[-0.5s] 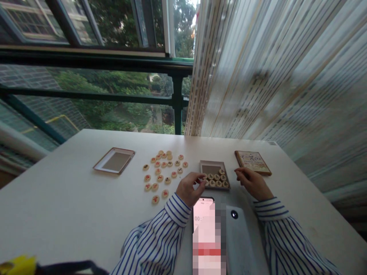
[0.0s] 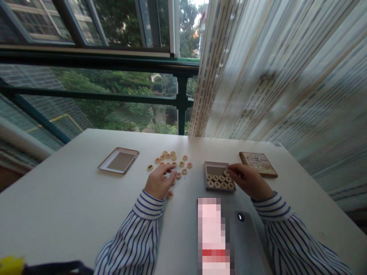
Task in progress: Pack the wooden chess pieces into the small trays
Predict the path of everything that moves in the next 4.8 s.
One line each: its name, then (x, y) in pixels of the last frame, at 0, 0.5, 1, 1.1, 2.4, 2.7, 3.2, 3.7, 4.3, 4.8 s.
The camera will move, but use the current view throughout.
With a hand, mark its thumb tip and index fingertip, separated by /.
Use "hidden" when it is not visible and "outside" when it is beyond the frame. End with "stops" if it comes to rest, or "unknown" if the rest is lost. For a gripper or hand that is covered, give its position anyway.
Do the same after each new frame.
round wooden chess piece with black character: (173, 182) (173, 182) (173, 182) (172, 181) (190, 165) (200, 160) (213, 153) (215, 156) (217, 157) (218, 159)
left hand: (175, 172)/(176, 167) (173, 181)/(172, 176) (173, 184)/(174, 179) (173, 184)/(174, 179) (191, 168)/(189, 161) (205, 164)/(200, 158) (217, 157)/(211, 151) (217, 156)/(214, 155) (217, 156)/(215, 155) (218, 158)/(217, 158)
right hand: (229, 172)/(227, 170) (196, 178)/(193, 176) (190, 184)/(189, 182) (190, 184)/(189, 181) (217, 170)/(211, 166) (227, 166)/(222, 161) (233, 157)/(227, 152) (223, 160)/(219, 157) (220, 161)/(216, 158) (219, 164)/(216, 160)

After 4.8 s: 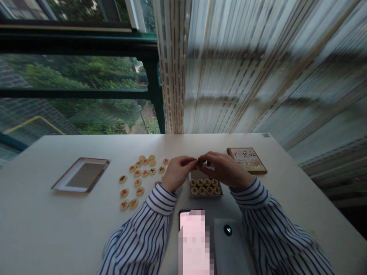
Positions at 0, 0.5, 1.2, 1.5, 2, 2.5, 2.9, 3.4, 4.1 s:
round wooden chess piece with black character: (200, 163) (202, 166) (205, 171) (205, 172) (206, 173) stops
left hand: (199, 162)/(199, 161) (196, 162)/(196, 160) (190, 165)/(190, 160) (189, 166)/(189, 161) (188, 166)/(188, 161) (188, 167)/(188, 161) (189, 166)/(188, 161) (186, 164)/(186, 158) (161, 152)/(161, 145)
right hand: (201, 169)/(198, 163) (204, 169)/(201, 166) (204, 174)/(205, 172) (205, 175)/(207, 174) (206, 175)/(207, 174) (209, 175)/(206, 174) (210, 175)/(206, 175) (212, 167)/(209, 166) (212, 165)/(207, 164)

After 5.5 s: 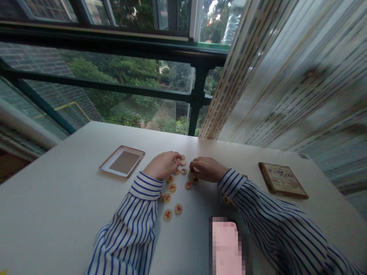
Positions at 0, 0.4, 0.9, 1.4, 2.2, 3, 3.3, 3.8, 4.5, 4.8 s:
round wooden chess piece with black character: (193, 170) (193, 170) (199, 166) (217, 168) (236, 174) stops
left hand: (180, 162)/(183, 161) (179, 159)/(180, 157) (182, 155)/(183, 152) (204, 162)/(203, 159) (238, 173)/(236, 173) (239, 173)/(237, 172) (238, 176)/(237, 172) (237, 175)/(235, 172) stops
right hand: (195, 174)/(192, 172) (195, 173)/(193, 170) (201, 169)/(199, 165) (219, 172)/(218, 166) (239, 181)/(238, 175) (241, 182)/(237, 173) stops

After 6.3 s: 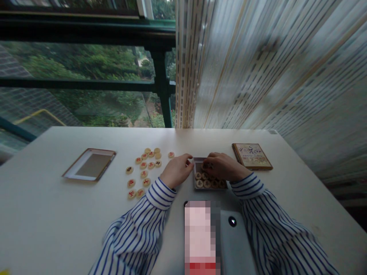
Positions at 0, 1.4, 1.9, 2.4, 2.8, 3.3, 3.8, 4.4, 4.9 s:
left hand: (194, 163)/(194, 159) (194, 164)/(194, 159) (192, 163)/(193, 158) (162, 148)/(163, 142) (144, 145)/(145, 140) (131, 149)/(133, 143) stops
right hand: (206, 169)/(203, 166) (208, 171)/(204, 169) (207, 171)/(204, 169) (207, 166)/(204, 164) (203, 160)/(201, 159) (186, 148)/(186, 149) (178, 146)/(177, 144) (158, 149)/(159, 147) (148, 151)/(146, 150)

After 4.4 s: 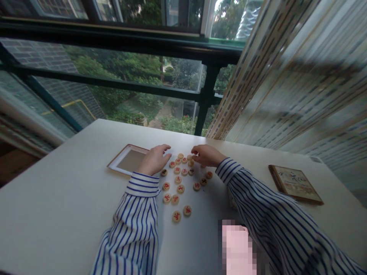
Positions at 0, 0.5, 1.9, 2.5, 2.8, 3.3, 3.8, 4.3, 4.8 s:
round wooden chess piece with red character: (181, 156) (179, 156) (179, 146) (168, 152) (166, 157) (166, 159) (166, 159) hidden hidden
left hand: (171, 154)/(171, 149) (168, 153)/(169, 148) (182, 150)/(181, 145) (172, 153)/(172, 152) (170, 158)/(168, 161) (169, 161)/(167, 164) (169, 162)/(169, 162) (169, 159)/(170, 153) (174, 156)/(175, 150)
right hand: (193, 157)/(192, 154) (181, 156)/(178, 154) (181, 144)/(179, 144) (187, 143)/(186, 144) (191, 151)/(191, 153) (191, 157)/(190, 155) (194, 159)/(187, 157) (194, 159)/(188, 160) (189, 154)/(187, 154)

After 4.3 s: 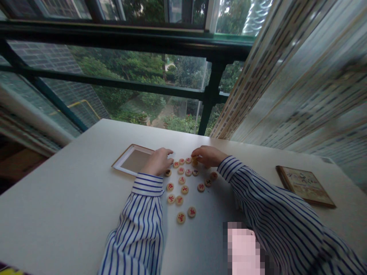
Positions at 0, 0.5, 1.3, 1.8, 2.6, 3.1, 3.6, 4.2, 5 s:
round wooden chess piece with red character: (194, 157) (195, 152) (193, 150) (192, 151) (199, 157) stops
round wooden chess piece: (195, 163) (195, 163) (195, 163) (195, 163) (195, 163) (195, 163) (195, 163) (195, 164) (195, 152)
left hand: (173, 159)/(173, 153) (178, 156)/(178, 150) (191, 155)/(191, 146) (193, 155)/(193, 150) (182, 151)/(182, 144) (180, 150)/(179, 145) (176, 151)/(176, 145) (175, 150)/(175, 145) (189, 157)/(190, 148)
right hand: (198, 160)/(192, 160) (193, 154)/(191, 154) (194, 148)/(191, 151) (193, 149)/(192, 155) (200, 157)/(198, 157) (200, 156)/(199, 159) (199, 160)/(195, 158) (197, 165)/(196, 166) (197, 152)/(194, 153)

